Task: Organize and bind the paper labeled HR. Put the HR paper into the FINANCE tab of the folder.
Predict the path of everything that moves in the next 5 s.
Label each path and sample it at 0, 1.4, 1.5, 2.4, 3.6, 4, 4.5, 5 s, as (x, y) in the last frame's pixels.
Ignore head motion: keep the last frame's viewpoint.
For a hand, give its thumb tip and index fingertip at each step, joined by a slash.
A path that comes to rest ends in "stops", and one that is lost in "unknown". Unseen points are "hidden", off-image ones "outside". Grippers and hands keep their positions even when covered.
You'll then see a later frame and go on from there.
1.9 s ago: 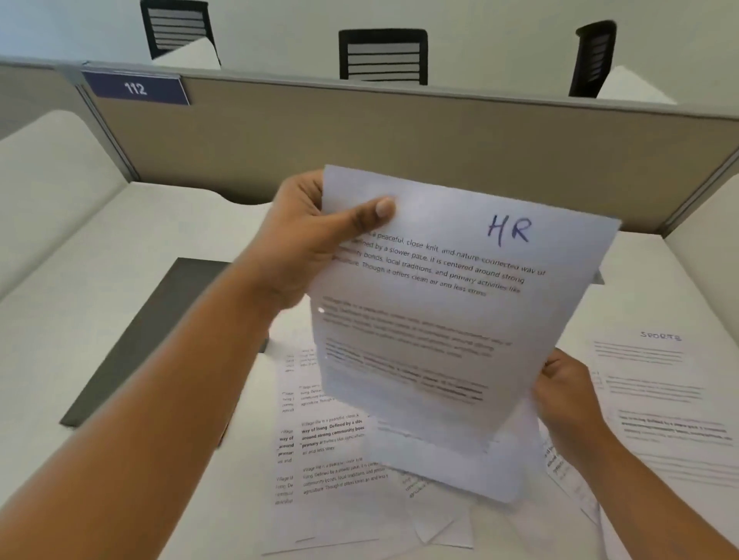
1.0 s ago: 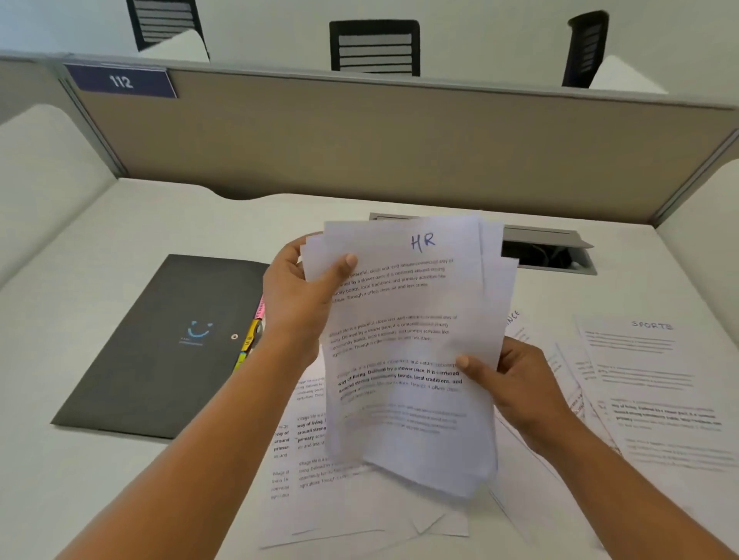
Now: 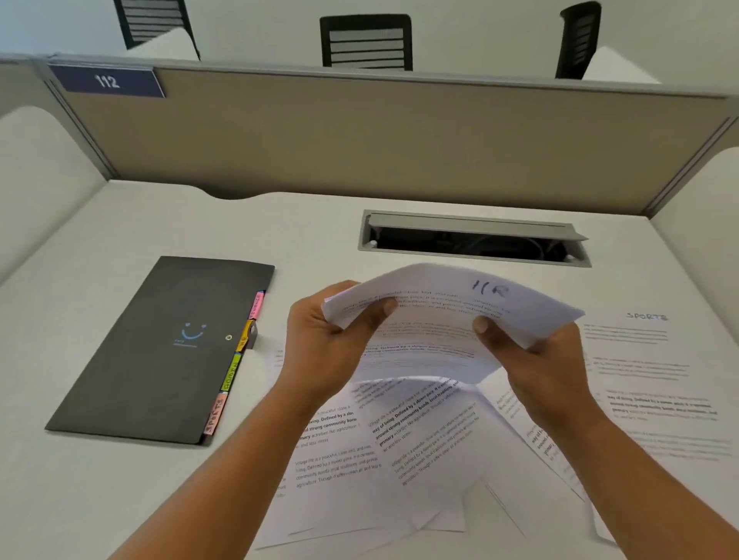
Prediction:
stack of papers labeled HR: (439, 323) (425, 318) (431, 322) (403, 378) (398, 382) (400, 380) (395, 380) (393, 382)
black expanding folder with colored tabs: (166, 346) (166, 346) (166, 346) (166, 346) (161, 347) (141, 345) (182, 341) (183, 338)
left hand: (395, 300)/(402, 288) (380, 348)/(375, 323) (385, 358)/(378, 329) (233, 325)/(205, 312) (244, 334)/(208, 300) (194, 328)/(202, 325) (252, 346)/(248, 288) (218, 337)/(262, 294)
right hand: (481, 324)/(482, 296) (460, 367)/(454, 350) (457, 371)/(456, 348) (431, 391)/(429, 385) (422, 393)/(423, 385) (429, 392)/(424, 383) (424, 391)/(423, 380) (419, 385)/(421, 378)

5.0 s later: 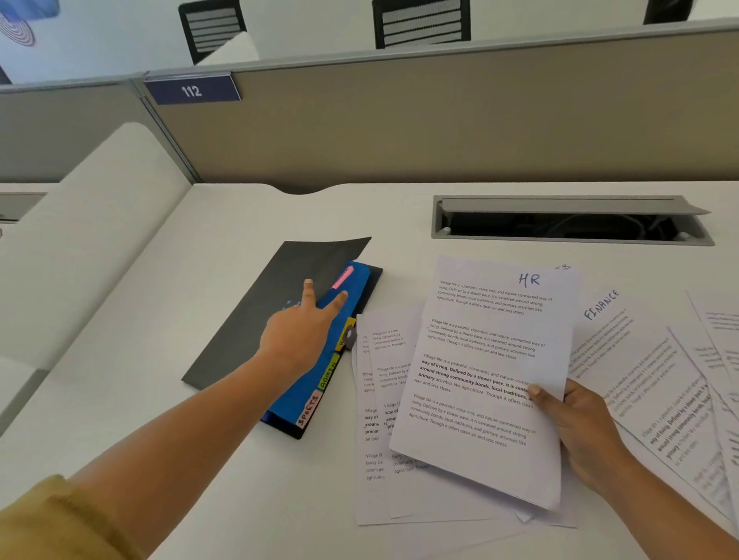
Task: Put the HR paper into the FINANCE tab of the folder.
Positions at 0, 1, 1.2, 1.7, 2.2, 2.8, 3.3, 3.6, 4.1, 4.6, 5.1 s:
stack of papers labeled HR: (487, 375) (445, 345) (432, 331) (395, 337) (385, 338) (381, 336) (369, 347) (366, 349) (365, 354) (329, 355) hidden
black expanding folder with colored tabs: (277, 329) (314, 355) (316, 358) (321, 364) (327, 361) (327, 357) (328, 356) (326, 358) (328, 364) (297, 339) (274, 341)
left hand: (308, 328)/(346, 285) (334, 303)/(336, 311) (341, 307)/(342, 316) (348, 311)/(351, 315) (361, 309)/(361, 298) (359, 302)/(359, 293) (354, 303)/(353, 284) (353, 300)/(353, 280) (348, 306)/(349, 287) (310, 309)/(320, 312) (327, 344)/(332, 334)
right hand: (520, 380)/(517, 372) (493, 319)/(482, 318) (479, 306)/(470, 306) (423, 321)/(422, 307) (402, 337)/(420, 312) (399, 330)/(407, 305) (372, 332)/(384, 285) (369, 344)/(378, 337) (359, 331)/(372, 312) (380, 359)/(378, 349) (529, 430)/(520, 389)

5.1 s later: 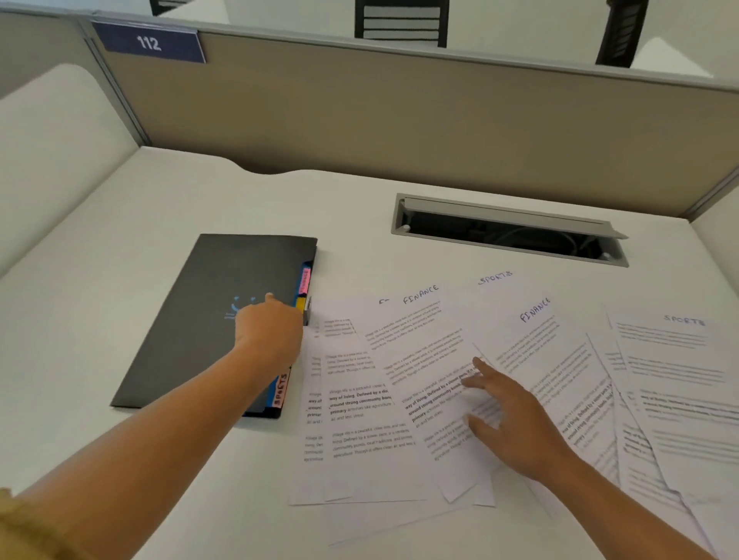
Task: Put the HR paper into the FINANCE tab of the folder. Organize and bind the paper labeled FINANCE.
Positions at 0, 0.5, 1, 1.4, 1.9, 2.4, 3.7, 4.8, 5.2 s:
stack of papers labeled FINANCE: (410, 393) (410, 393) (410, 393) (410, 393) (410, 393) (415, 402) (428, 400) (430, 394) (433, 396)
left hand: (277, 327)/(283, 317) (408, 388)/(371, 371) (416, 364)/(404, 374) (421, 340)/(398, 325) (440, 326)/(425, 274) (454, 342)/(443, 282) (409, 374)/(371, 326) (410, 385)/(377, 310) (410, 385)/(377, 310)
right hand: (462, 417)/(458, 380) (464, 445)/(478, 375) (459, 450)/(476, 379) (459, 450)/(475, 378) (459, 452)/(476, 379) (457, 420)/(472, 359) (416, 341)/(427, 310) (443, 302)/(448, 289) (427, 303)/(433, 291)

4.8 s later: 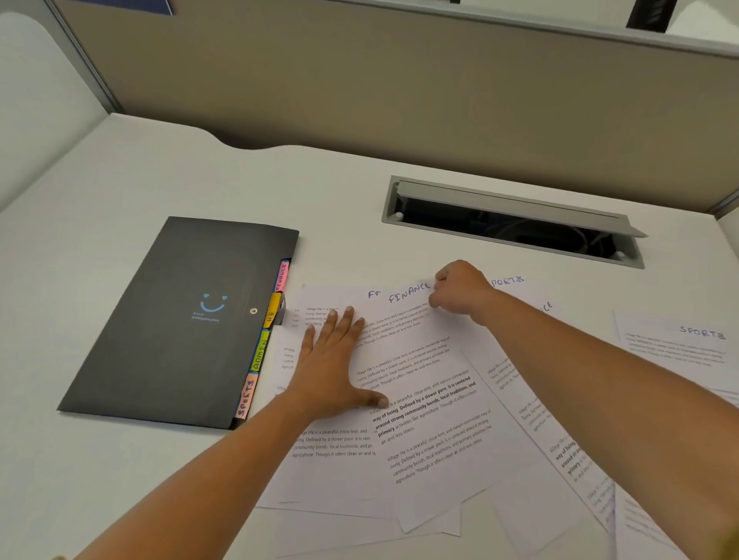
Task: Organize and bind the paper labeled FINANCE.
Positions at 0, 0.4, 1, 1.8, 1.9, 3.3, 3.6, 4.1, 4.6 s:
stack of papers labeled FINANCE: (416, 398) (419, 402) (397, 399) (416, 413) (436, 413) (555, 388) (471, 397) (548, 419) (571, 431)
left hand: (390, 398)/(359, 310) (390, 397)/(359, 311) (328, 350)/(290, 310) (324, 372)/(326, 364) (321, 371)/(324, 364) (328, 386)/(333, 377) (362, 372)/(365, 362) (392, 348)/(376, 328) (409, 338)/(379, 281)
right hand: (433, 304)/(440, 288) (414, 306)/(423, 291) (447, 298)/(445, 298) (480, 406)/(481, 400) (498, 402)/(495, 398) (585, 407)/(569, 385) (525, 406)/(510, 383) (573, 432)/(568, 412) (604, 446)/(595, 422)

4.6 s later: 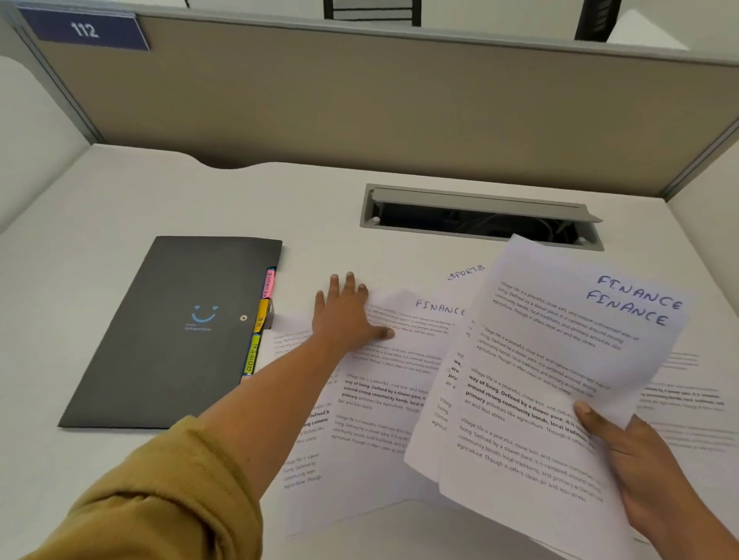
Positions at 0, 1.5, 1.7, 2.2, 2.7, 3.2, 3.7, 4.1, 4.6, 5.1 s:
stack of papers labeled FINANCE: (543, 398) (408, 356) (411, 340) (411, 327) (347, 338) (357, 352) (430, 340) (410, 319) (443, 330) (441, 317)
left hand: (392, 331)/(361, 281) (368, 243)/(367, 247) (360, 245)/(347, 227) (371, 326)/(376, 306) (319, 302)/(313, 295) (327, 322)/(326, 310) (383, 298)/(405, 299) (361, 307)/(370, 286) (388, 312)/(399, 289) (390, 316)/(397, 293)
right hand: (572, 407)/(564, 388) (489, 333)/(454, 336) (475, 336)/(458, 327) (452, 359)/(442, 344) (488, 383)/(509, 345) (490, 314)/(487, 307) (374, 301)/(382, 264) (508, 285)/(511, 265) (492, 312)/(486, 295) (466, 341)/(474, 311)

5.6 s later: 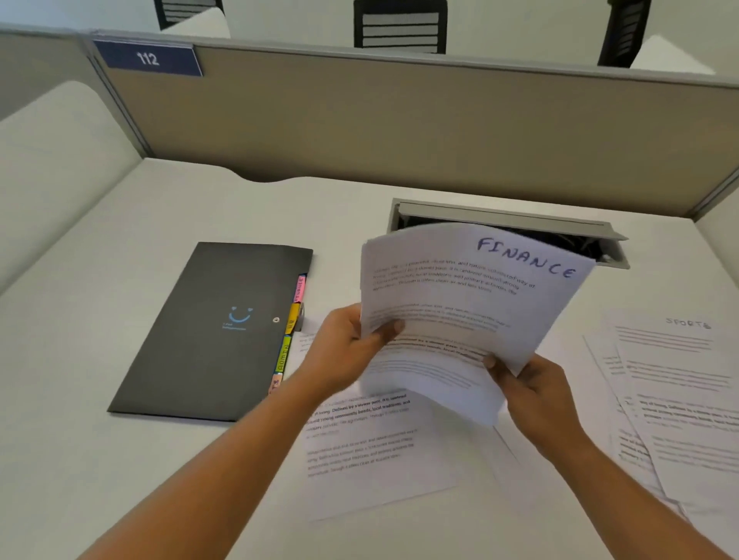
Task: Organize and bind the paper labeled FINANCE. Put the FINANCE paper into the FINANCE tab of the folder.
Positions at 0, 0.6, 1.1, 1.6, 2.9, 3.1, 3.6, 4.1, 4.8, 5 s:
black expanding folder with colored tabs: (216, 329) (216, 329) (218, 348) (218, 345) (224, 345) (227, 346) (247, 372) (263, 365) stops
stack of papers labeled FINANCE: (456, 318) (502, 341) (489, 356) (483, 352) (373, 361) (367, 346) (382, 331) (363, 337) (352, 349) (345, 342)
left hand: (399, 318)/(404, 310) (298, 365)/(247, 346) (306, 297)/(255, 276) (288, 290)/(294, 253) (255, 279)/(280, 276) (266, 276)/(270, 286) (291, 285)/(299, 290) (301, 285)/(308, 287) (306, 284)/(311, 288) (311, 282)/(314, 285)
right hand: (487, 357)/(481, 353) (525, 376)/(521, 368) (512, 384)/(508, 382) (506, 380)/(501, 378) (419, 339)/(406, 338) (414, 324)/(402, 323) (423, 312)/(412, 312) (393, 322)/(379, 319) (358, 347)/(355, 329) (354, 331)/(370, 310)

